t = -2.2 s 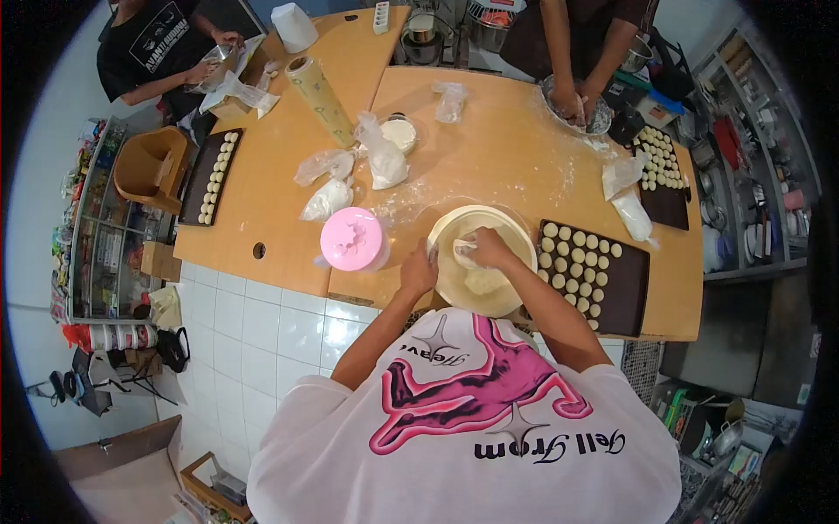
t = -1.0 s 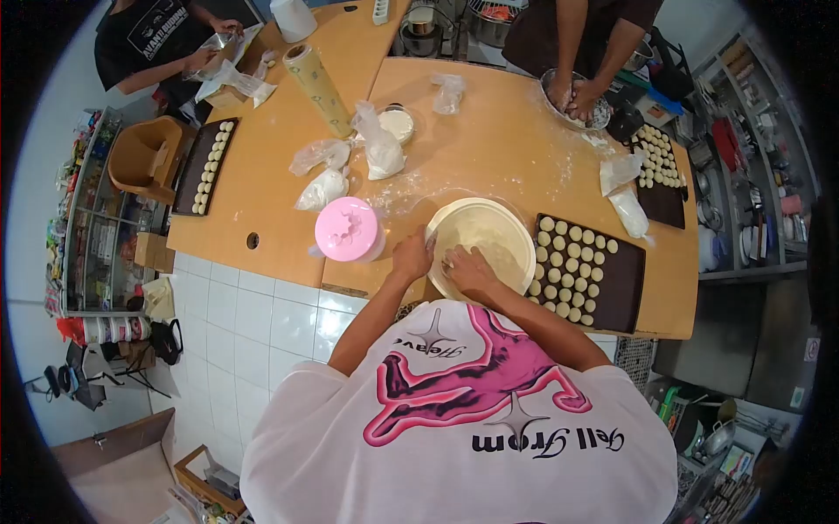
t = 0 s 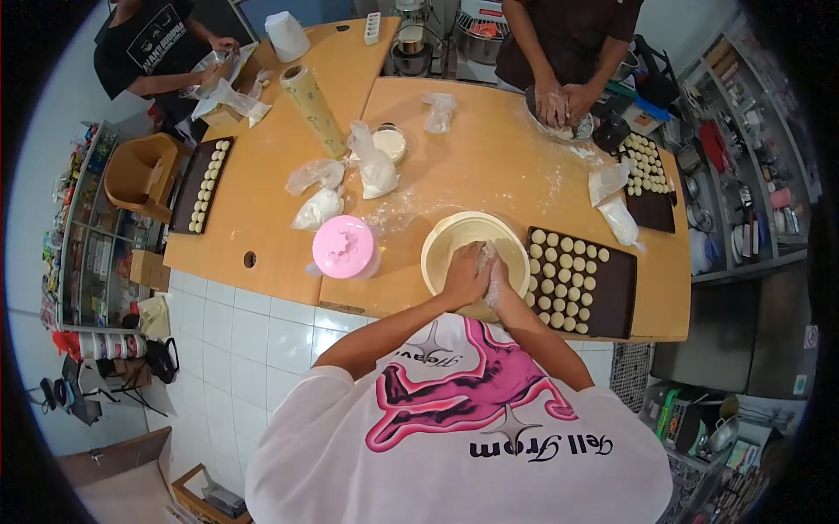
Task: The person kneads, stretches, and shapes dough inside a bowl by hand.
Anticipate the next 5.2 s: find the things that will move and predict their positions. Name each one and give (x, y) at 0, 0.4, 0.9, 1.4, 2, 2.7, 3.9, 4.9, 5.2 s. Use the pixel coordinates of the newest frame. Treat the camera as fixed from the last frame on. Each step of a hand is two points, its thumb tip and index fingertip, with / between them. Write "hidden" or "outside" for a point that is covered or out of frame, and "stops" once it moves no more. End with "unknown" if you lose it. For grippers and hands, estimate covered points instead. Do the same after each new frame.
lump of pale dough: (482, 269) (481, 268) (487, 269) (483, 267) (464, 272) (501, 279) (490, 284) (491, 268) (486, 266)
left hand: (491, 259)/(481, 243) (481, 241)/(479, 251) (478, 239)/(488, 238) (466, 250)/(474, 241) (460, 240)/(470, 246) (501, 255)/(509, 255) (489, 260)/(484, 265) (485, 249)/(488, 260) (480, 248)/(479, 249)
right hand: (490, 241)/(473, 245) (495, 240)/(468, 246) (492, 249)/(482, 245) (490, 242)/(489, 244) (474, 291)/(472, 277) (508, 263)/(498, 258) (502, 257)/(484, 271) (495, 251)/(496, 258) (494, 249)/(493, 264)

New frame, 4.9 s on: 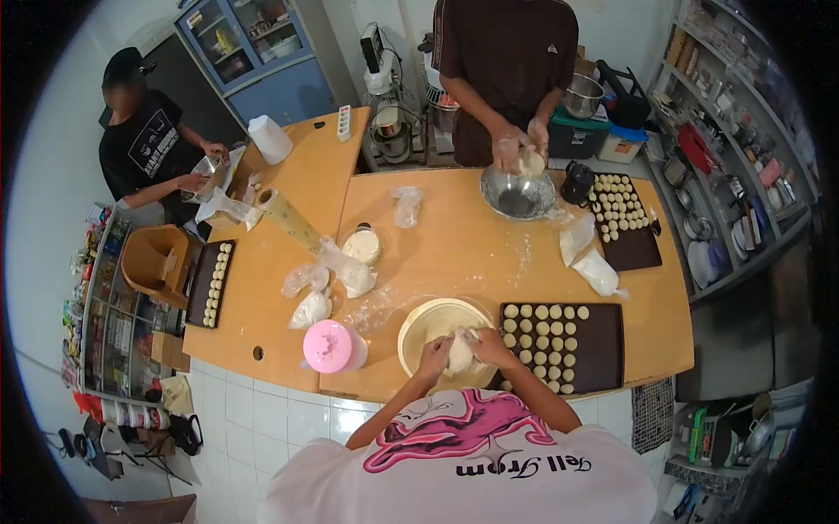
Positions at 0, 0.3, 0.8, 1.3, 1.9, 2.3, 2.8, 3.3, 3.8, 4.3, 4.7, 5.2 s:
left hand: (452, 335)/(457, 345) (447, 335)/(449, 335) (465, 356)/(455, 334) (443, 337)/(447, 335) (459, 355)/(456, 339) (459, 348)/(459, 340) (457, 340)/(457, 333) (456, 334)/(459, 335) (444, 334)/(451, 336) (451, 338)/(455, 338) (454, 344)/(451, 337) (459, 363)/(453, 351)

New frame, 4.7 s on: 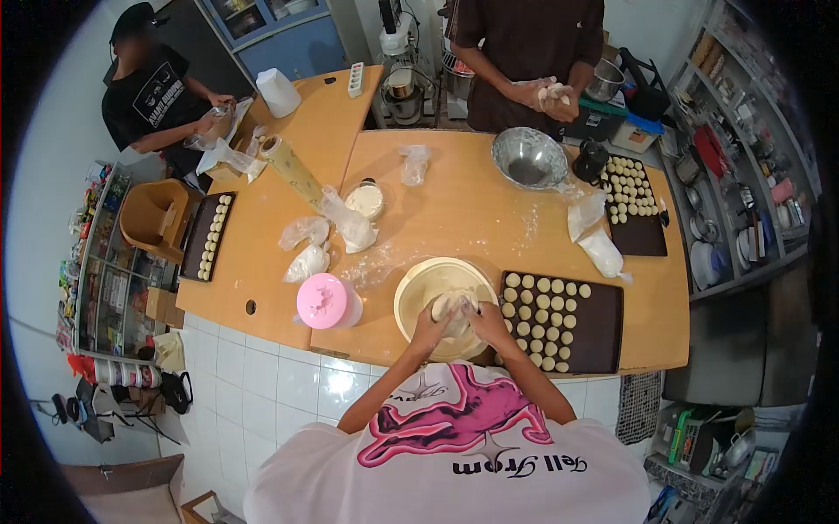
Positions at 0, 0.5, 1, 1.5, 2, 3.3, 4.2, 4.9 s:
lump of pale dough: (454, 309) (446, 324) (450, 317) (453, 318) (454, 319) (454, 318) (455, 314) (435, 309)
left hand: (453, 307)/(451, 300) (456, 327)/(451, 314) (454, 319)/(452, 311) (457, 318)/(456, 310) (457, 324)/(454, 311) (452, 309)/(454, 307) (459, 318)/(456, 307) (432, 319)/(433, 304)
right hand: (464, 301)/(470, 313) (470, 300)/(469, 302) (461, 312)/(466, 314) (460, 312)/(465, 319) (463, 310)/(465, 317) (460, 307)/(465, 310) (481, 281)/(478, 289) (452, 297)/(454, 285)

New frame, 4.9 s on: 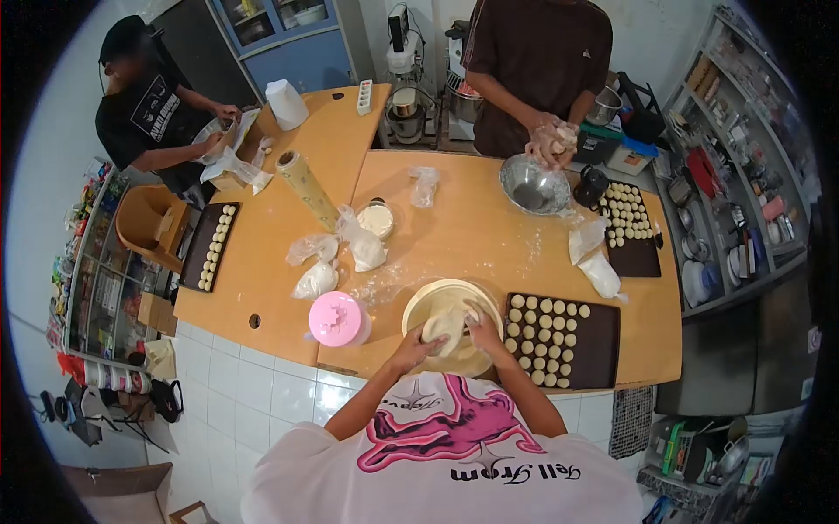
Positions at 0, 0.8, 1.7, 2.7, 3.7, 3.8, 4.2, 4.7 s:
left hand: (445, 338)/(444, 324) (441, 310)/(440, 320) (436, 313)/(436, 315) (440, 313)/(443, 325) (422, 310)/(434, 324) (420, 310)/(433, 325) (428, 305)/(436, 313) (436, 298)/(442, 311)
right hand: (462, 317)/(463, 306) (469, 325)/(471, 318) (460, 340)/(462, 336) (449, 331)/(453, 332) (442, 340)/(444, 336) (442, 339)/(444, 340) (448, 333)/(463, 341) (448, 332)/(459, 341)

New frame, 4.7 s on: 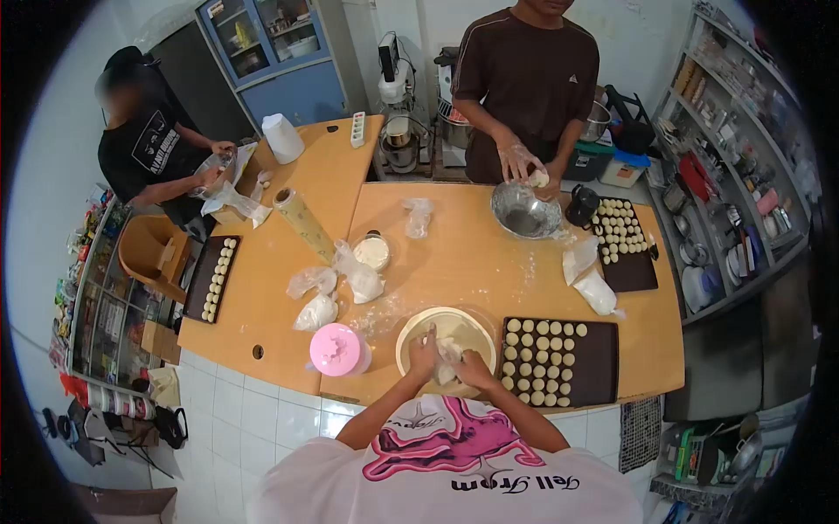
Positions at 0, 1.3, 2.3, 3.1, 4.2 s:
left hand: (432, 326)/(438, 339) (420, 324)/(433, 335) (441, 326)/(443, 342) (452, 335)/(444, 347) (449, 332)/(447, 349)
right hand: (446, 359)/(457, 367) (446, 357)/(452, 362) (443, 368)/(455, 367) (444, 368)/(448, 368) (461, 340)/(462, 351)

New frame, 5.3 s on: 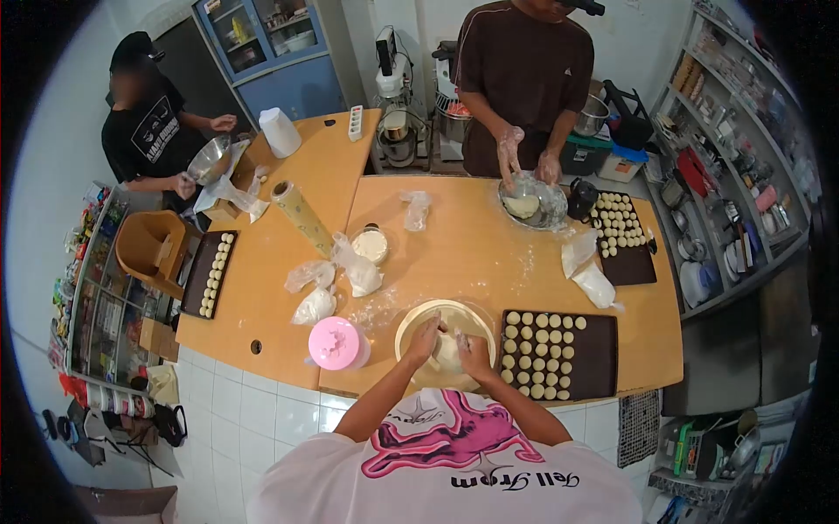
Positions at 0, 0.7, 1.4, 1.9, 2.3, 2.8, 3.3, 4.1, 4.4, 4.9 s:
lump of pale dough: (448, 351) (453, 344) (453, 344) (454, 342) (455, 345) (454, 339) (426, 337) (441, 335) (465, 333) (461, 337)
left hand: (435, 312)/(440, 332) (441, 320)/(438, 335) (444, 326)/(444, 337) (430, 319)/(438, 331) (435, 317)/(445, 321) (434, 320)/(438, 313) (392, 313)/(431, 306) (405, 299)/(424, 308) (449, 318)/(451, 329) (456, 348)/(444, 350)
right hand: (457, 333)/(462, 347) (457, 340)/(458, 334) (462, 336)/(458, 333) (457, 341)/(458, 335) (457, 339)/(459, 337) (473, 327)/(462, 325) (441, 346)/(438, 339) (433, 347)/(439, 333) (476, 319)/(473, 316) (472, 318)/(472, 319)

